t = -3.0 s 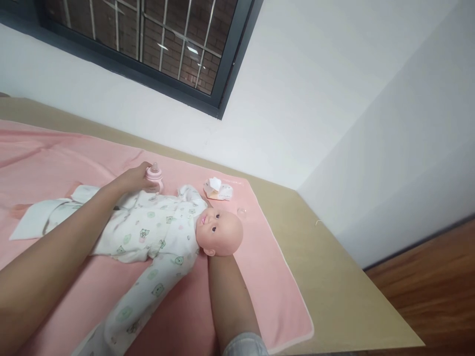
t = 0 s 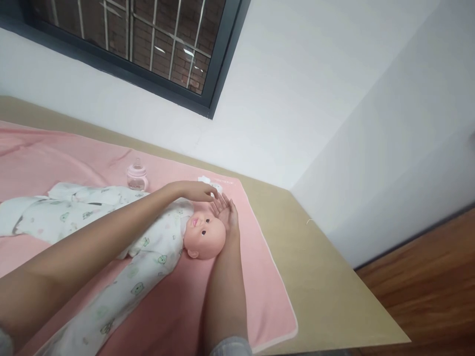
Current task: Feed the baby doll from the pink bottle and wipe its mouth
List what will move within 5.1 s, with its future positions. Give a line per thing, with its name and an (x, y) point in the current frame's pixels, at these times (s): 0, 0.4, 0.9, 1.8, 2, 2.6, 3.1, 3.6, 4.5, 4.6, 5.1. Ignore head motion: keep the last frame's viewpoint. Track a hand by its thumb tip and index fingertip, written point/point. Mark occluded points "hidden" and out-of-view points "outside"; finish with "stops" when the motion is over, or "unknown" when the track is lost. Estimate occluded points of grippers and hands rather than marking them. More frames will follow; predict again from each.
white tissue: (204, 180) (204, 180) (204, 180) (201, 177) (201, 182) (193, 202) (185, 224) (185, 227) (186, 225) (186, 224) (188, 220)
left hand: (213, 203)/(218, 203) (187, 191)/(193, 189) (176, 189)/(184, 185) (198, 186)/(198, 175) (201, 181)/(195, 180) (192, 196)/(195, 198) (189, 222)/(192, 224) (191, 226)/(195, 226) (188, 222)/(186, 223) (189, 222)/(187, 222) (187, 217)/(190, 218)
right hand: (229, 199)/(223, 195) (220, 197)/(213, 195) (216, 192)/(209, 191) (220, 184)/(204, 179) (223, 186)/(205, 180) (217, 200)/(210, 196) stops

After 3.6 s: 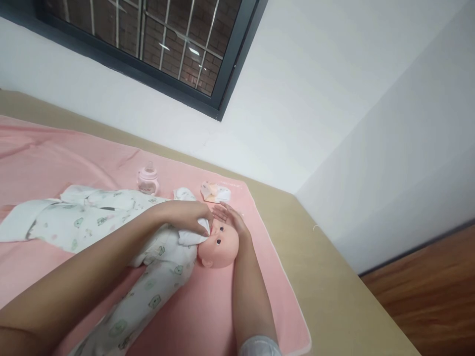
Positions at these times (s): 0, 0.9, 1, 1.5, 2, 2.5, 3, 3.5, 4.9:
white tissue: (194, 232) (195, 230) (195, 229) (197, 225) (201, 220) (203, 219) (203, 219) (206, 224) (195, 234)
left hand: (206, 235)/(209, 235) (203, 231)/(201, 231) (203, 230)/(201, 230) (202, 225)/(203, 225) (203, 220)/(204, 222) (204, 220)/(204, 222) (204, 220)/(205, 222) (208, 225)/(209, 229) (204, 237)/(207, 235)
right hand: (226, 208)/(221, 204) (225, 208)/(221, 204) (225, 209)/(221, 204) (225, 208)/(221, 204) (225, 208)/(221, 204) (225, 208)/(221, 203) (225, 208)/(221, 204) (225, 209)/(221, 204) (227, 205)/(227, 219)

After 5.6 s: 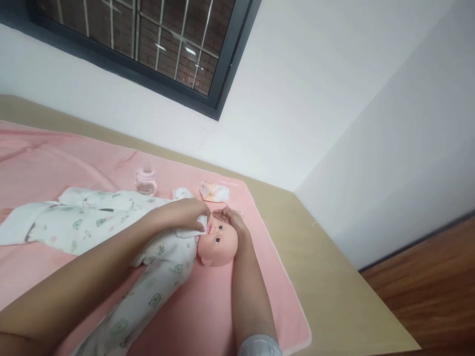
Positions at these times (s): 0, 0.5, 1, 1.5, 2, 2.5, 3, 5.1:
white tissue: (195, 227) (199, 220) (202, 218) (203, 216) (206, 221) (206, 220) (195, 207) (213, 189)
left hand: (200, 229)/(201, 228) (201, 221)/(201, 223) (203, 220)/(205, 222) (206, 218)/(204, 219) (206, 224)/(207, 227) (207, 222)/(207, 225) (207, 200)/(203, 208) (151, 187)/(151, 182)
right hand: (226, 205)/(225, 215) (225, 205)/(226, 216) (228, 203)/(229, 220) (227, 203)/(229, 219) (226, 203)/(228, 219) (226, 203)/(228, 219) (221, 209)/(218, 207) (242, 211)/(242, 205)

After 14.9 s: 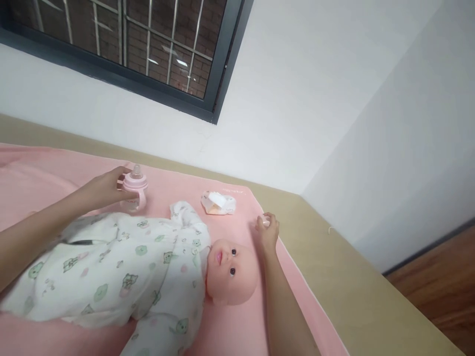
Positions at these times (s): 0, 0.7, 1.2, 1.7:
left hand: (134, 186)/(132, 175) (134, 191)/(136, 184) (136, 201)/(135, 185) (140, 172)/(113, 143)
right hand: (261, 219)/(263, 215) (254, 218)/(259, 220) (256, 219)/(257, 217) (254, 221)/(254, 220)

